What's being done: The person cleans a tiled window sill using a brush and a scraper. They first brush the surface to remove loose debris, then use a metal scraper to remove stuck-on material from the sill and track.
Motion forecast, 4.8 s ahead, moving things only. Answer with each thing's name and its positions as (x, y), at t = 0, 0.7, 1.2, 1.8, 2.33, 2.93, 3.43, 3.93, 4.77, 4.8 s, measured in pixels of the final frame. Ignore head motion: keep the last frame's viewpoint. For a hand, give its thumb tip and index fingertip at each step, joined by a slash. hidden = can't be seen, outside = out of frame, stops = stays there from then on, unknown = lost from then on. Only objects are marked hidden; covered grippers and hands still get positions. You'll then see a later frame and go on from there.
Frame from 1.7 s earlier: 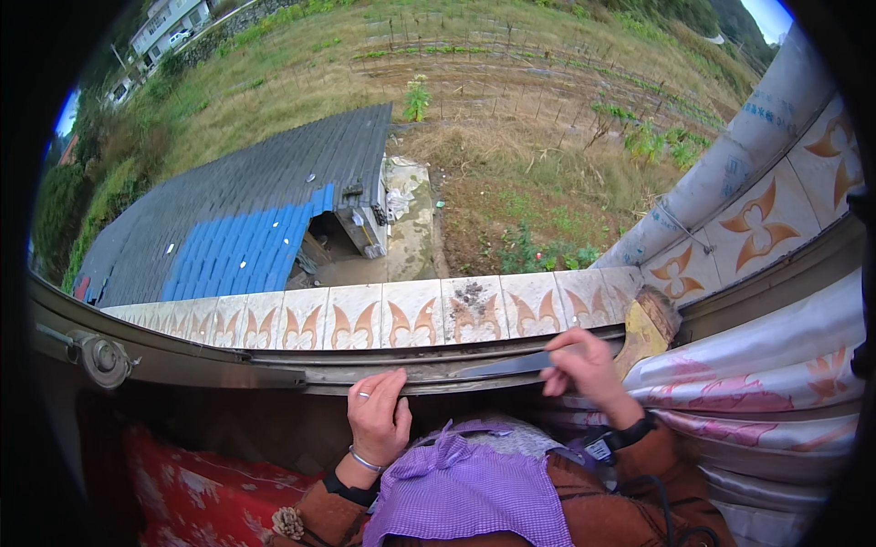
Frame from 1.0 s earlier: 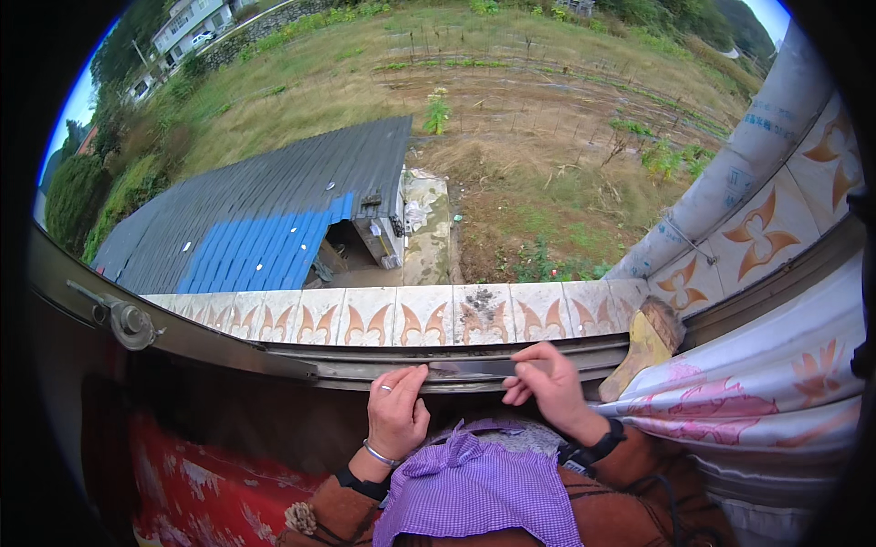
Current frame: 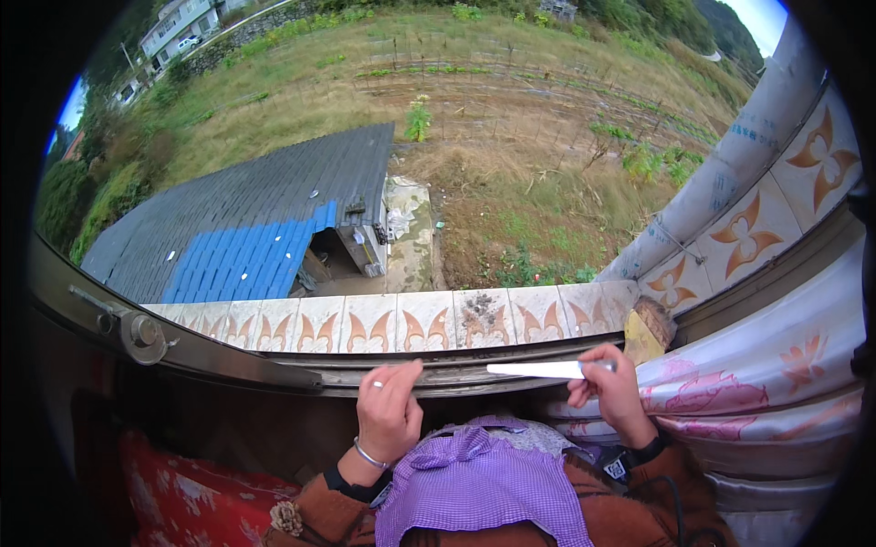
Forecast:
flat metal scraper blade: (554, 369) (559, 350) (511, 374) (577, 352) (517, 356) (534, 354) (519, 338) (526, 371) (544, 372) (544, 371)
left hand: (409, 397)/(420, 362) (421, 390)/(431, 348) (427, 402)/(439, 369) (398, 392)/(402, 359) (445, 386)/(457, 350) (417, 394)/(421, 364) (431, 380)/(447, 340) (435, 405)/(451, 375) (449, 396)/(462, 382) (453, 397)/(465, 384)
right hand: (583, 363)/(579, 357) (590, 350)/(585, 341) (540, 372)/(535, 364) (600, 346)/(596, 342) (539, 349)/(532, 344) (558, 349)/(553, 343) (547, 334)/(542, 326) (552, 365)/(547, 360) (571, 362)/(565, 357) (572, 361)/(566, 356)

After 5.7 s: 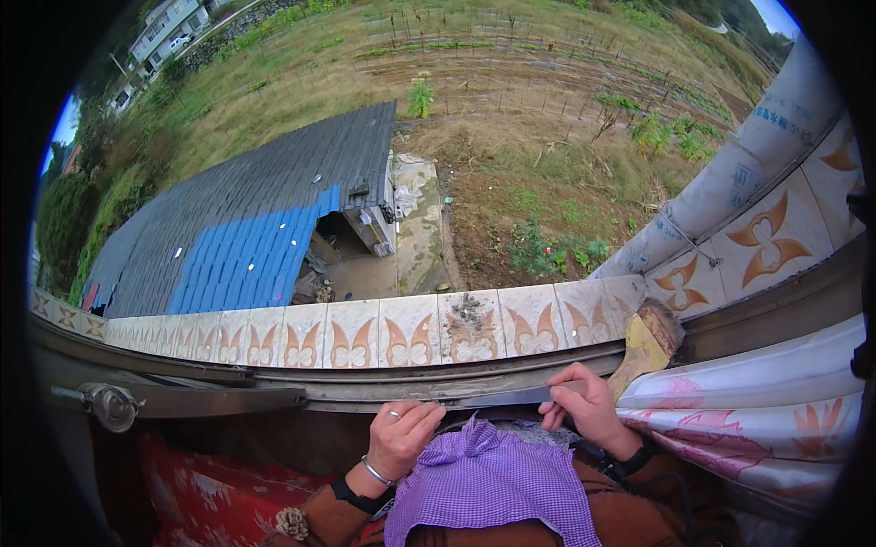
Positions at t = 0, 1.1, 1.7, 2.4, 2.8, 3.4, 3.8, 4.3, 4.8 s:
flat metal scraper blade: (520, 397) (502, 380) (536, 401) (484, 406) (524, 387) (517, 407) (502, 409) (540, 377) (440, 391)
left hand: (432, 422)/(441, 410) (435, 408)/(436, 385) (410, 417)/(418, 407) (412, 420)/(412, 409) (420, 412)/(430, 400) (422, 421)/(429, 413) (425, 423)/(440, 409) (340, 406)/(343, 385) (339, 442)/(341, 426)
right hand: (555, 389)/(549, 383) (526, 374)/(521, 366) (566, 394)/(557, 386) (515, 408)/(502, 402) (559, 388)/(549, 380) (546, 407)/(538, 399) (531, 408)/(521, 400) (574, 373)/(566, 365) (453, 399)/(441, 392)

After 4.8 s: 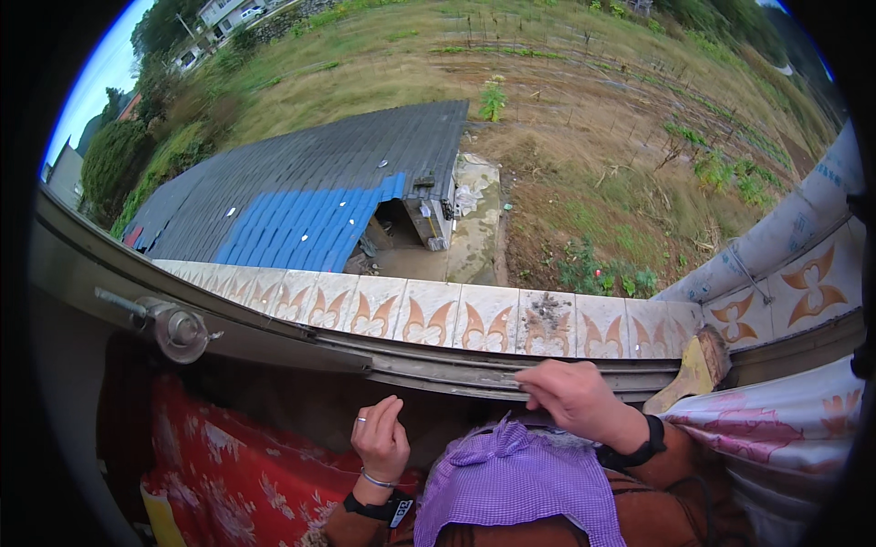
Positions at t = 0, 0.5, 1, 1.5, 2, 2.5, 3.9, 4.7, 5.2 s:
flat metal scraper blade: (517, 379) (426, 368) (438, 371) (474, 374) (507, 381) (489, 378) (479, 382) (505, 381) (527, 382)
right hand: (528, 388)/(519, 379) (460, 378)/(450, 369) (469, 377)/(455, 372) (494, 384)/(500, 372) (538, 391)/(531, 380) (525, 389)/(515, 378) (519, 400)/(518, 389) (543, 392)/(547, 381) (556, 393)/(557, 384)

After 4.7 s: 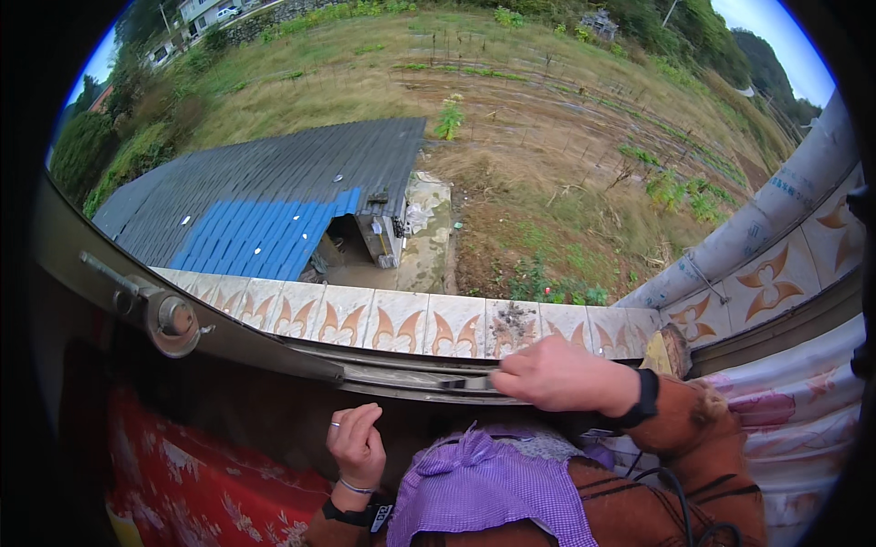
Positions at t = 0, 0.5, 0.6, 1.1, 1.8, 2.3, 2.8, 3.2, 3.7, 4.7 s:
flat metal scraper blade: (482, 384) (503, 384) (509, 381) (455, 369) (474, 371) (551, 374) (544, 390) (568, 350) (573, 383) (572, 388)
left hand: (366, 422)/(376, 411) (369, 412)/(383, 400) (370, 412)/(384, 400) (372, 412)/(385, 402) (364, 424)/(375, 412) (415, 405)/(425, 389) (459, 411)/(476, 392) (448, 377)/(470, 351) (429, 410)/(448, 388) (430, 406)/(456, 376)
right hand: (520, 392)/(522, 381) (532, 393)/(532, 384) (535, 387)/(538, 377) (479, 371)/(468, 365) (492, 370)/(483, 369) (578, 377)/(565, 371) (560, 392)/(548, 391) (587, 360)/(573, 358) (598, 379)/(585, 380) (590, 386)/(578, 386)

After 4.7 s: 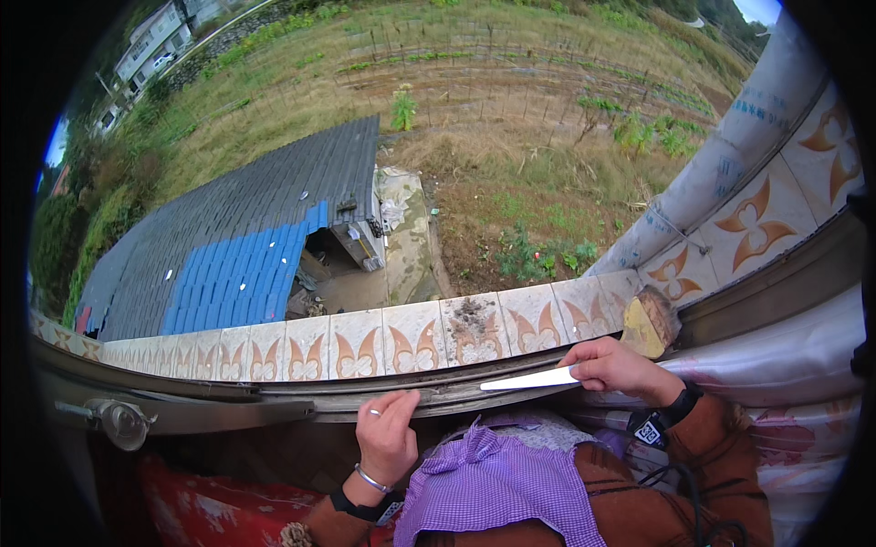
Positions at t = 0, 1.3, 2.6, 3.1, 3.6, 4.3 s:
flat metal scraper blade: (547, 377) (504, 391) (501, 393) (559, 360) (488, 372) (527, 368)
left hand: (402, 423)/(418, 391) (422, 421)/(437, 390) (416, 421)/(428, 394) (372, 417)/(376, 383) (403, 414)/(410, 375) (398, 414)/(400, 376)
right hand: (566, 373)/(555, 374) (524, 387)/(511, 387) (521, 390)/(510, 391) (576, 358)/(564, 357) (505, 369)/(491, 370) (545, 366)/(533, 366)

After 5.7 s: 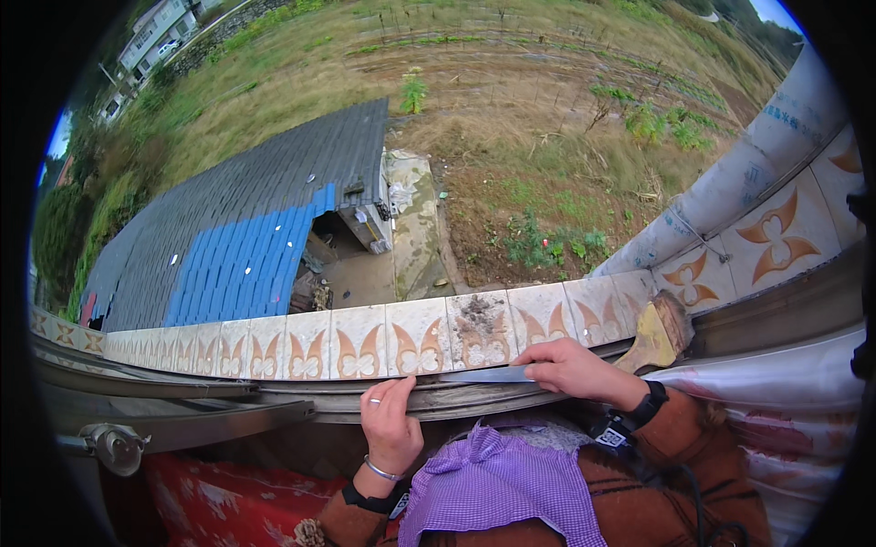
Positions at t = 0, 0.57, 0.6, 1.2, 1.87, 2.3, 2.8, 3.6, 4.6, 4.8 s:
flat metal scraper blade: (504, 373) (504, 344) (515, 355) (461, 379) (607, 350) (609, 347) (606, 353) (572, 365) (535, 367) (545, 365)
left hand: (404, 415)/(411, 379) (387, 407)/(392, 366) (383, 408)/(387, 368) (382, 415)/(389, 384) (369, 425)/(375, 397) (367, 426)/(374, 402) (371, 420)/(376, 395) (378, 417)/(378, 392) stops
right hand: (526, 374)/(513, 374) (532, 351)/(515, 350) (540, 350)/(524, 349) (472, 378)/(461, 381) (635, 345)/(624, 343) (638, 339)/(626, 336) (622, 352)/(630, 346) (588, 366)/(596, 361) (551, 368)/(567, 361) (566, 367)/(579, 361)

